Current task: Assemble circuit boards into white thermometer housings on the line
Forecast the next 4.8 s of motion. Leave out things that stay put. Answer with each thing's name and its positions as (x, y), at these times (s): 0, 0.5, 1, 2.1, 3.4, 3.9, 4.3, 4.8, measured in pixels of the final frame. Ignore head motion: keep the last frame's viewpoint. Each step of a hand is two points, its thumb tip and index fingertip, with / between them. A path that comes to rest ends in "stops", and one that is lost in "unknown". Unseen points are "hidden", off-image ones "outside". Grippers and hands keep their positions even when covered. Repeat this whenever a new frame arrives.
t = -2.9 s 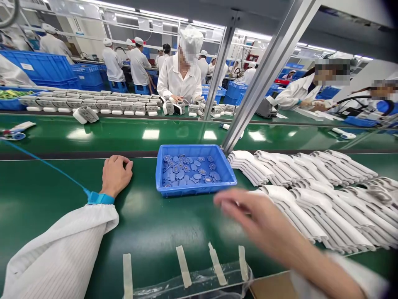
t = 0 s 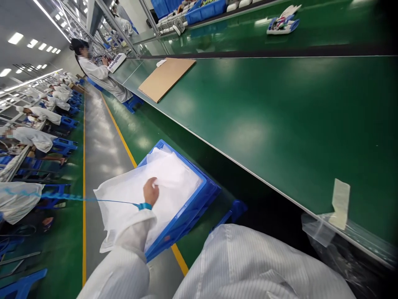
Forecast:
white foam sheets: (149, 195) (152, 189) (160, 191) (156, 196) hidden hidden hidden hidden
white and blue thermometer body with circuit board: (283, 23) (283, 23) (283, 23) (283, 23) (283, 23) outside hidden hidden
left hand: (162, 182)/(160, 180) (157, 182)/(155, 176) (118, 195)/(111, 197) (117, 226)/(107, 223) unknown

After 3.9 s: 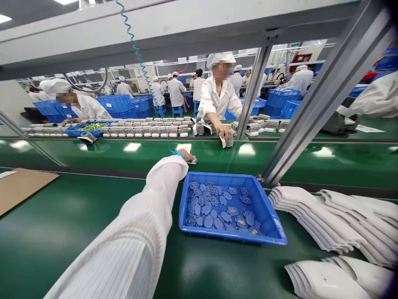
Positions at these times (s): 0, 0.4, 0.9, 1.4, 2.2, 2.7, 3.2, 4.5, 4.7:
white and blue thermometer body with circuit board: (139, 167) (180, 148) outside outside outside outside outside outside outside
white housing half shell: (330, 278) (330, 278) (330, 278) (330, 278) (330, 278) (330, 278) outside (194, 295) (171, 293)

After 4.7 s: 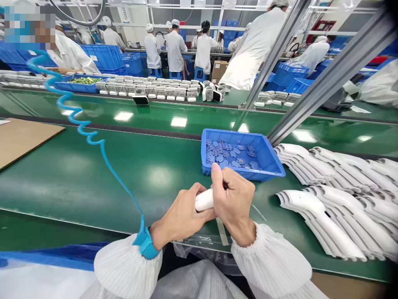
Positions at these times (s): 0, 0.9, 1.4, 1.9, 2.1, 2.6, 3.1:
white and blue thermometer body with circuit board: (205, 203) (188, 178) (203, 174) (216, 180) (221, 189) (215, 207) (201, 201)
white housing half shell: (204, 199) (190, 179) (207, 174) (223, 181) (227, 191) (221, 209) (208, 205)
small blue oval cap: hidden (220, 156) (228, 158) (233, 174) hidden hidden hidden
left hand: (213, 211)/(209, 202) (181, 183)/(179, 179) (210, 179)/(206, 177) (217, 188)/(220, 170) (221, 192)/(221, 186) (208, 179)/(199, 199) (192, 172)/(191, 189)
right hand: (213, 167)/(218, 192) (218, 158)/(220, 156) (231, 153)/(224, 153) (233, 178)/(228, 176) (231, 188)/(222, 183) (217, 211)/(213, 207) (206, 207)/(205, 219)

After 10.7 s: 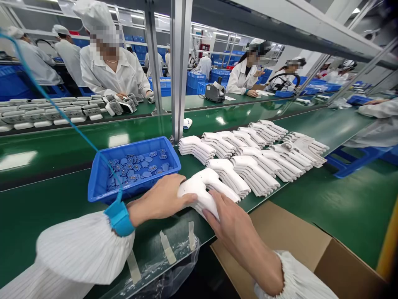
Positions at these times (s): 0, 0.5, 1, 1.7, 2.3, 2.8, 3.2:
stack of white housing shells: (198, 196) (194, 207) stops
short stack of white housing shells: (213, 181) (216, 174) (194, 194) (199, 197) stops
thin clear plastic film strip: (172, 212) (172, 212) (172, 212) (132, 220) (136, 199) (139, 201) (139, 201)
left hand: (198, 195)/(190, 190) (166, 190)/(160, 174) (80, 218)/(79, 205) (53, 196)/(43, 195) (63, 187)/(62, 188) (95, 165)/(105, 165) (153, 171)/(149, 176)
right hand: (206, 208)/(206, 194) (216, 187)/(221, 178) (196, 207)/(203, 198) (133, 219)/(135, 223) (133, 209)/(137, 198) (136, 218)/(134, 211) (142, 216)/(136, 218)

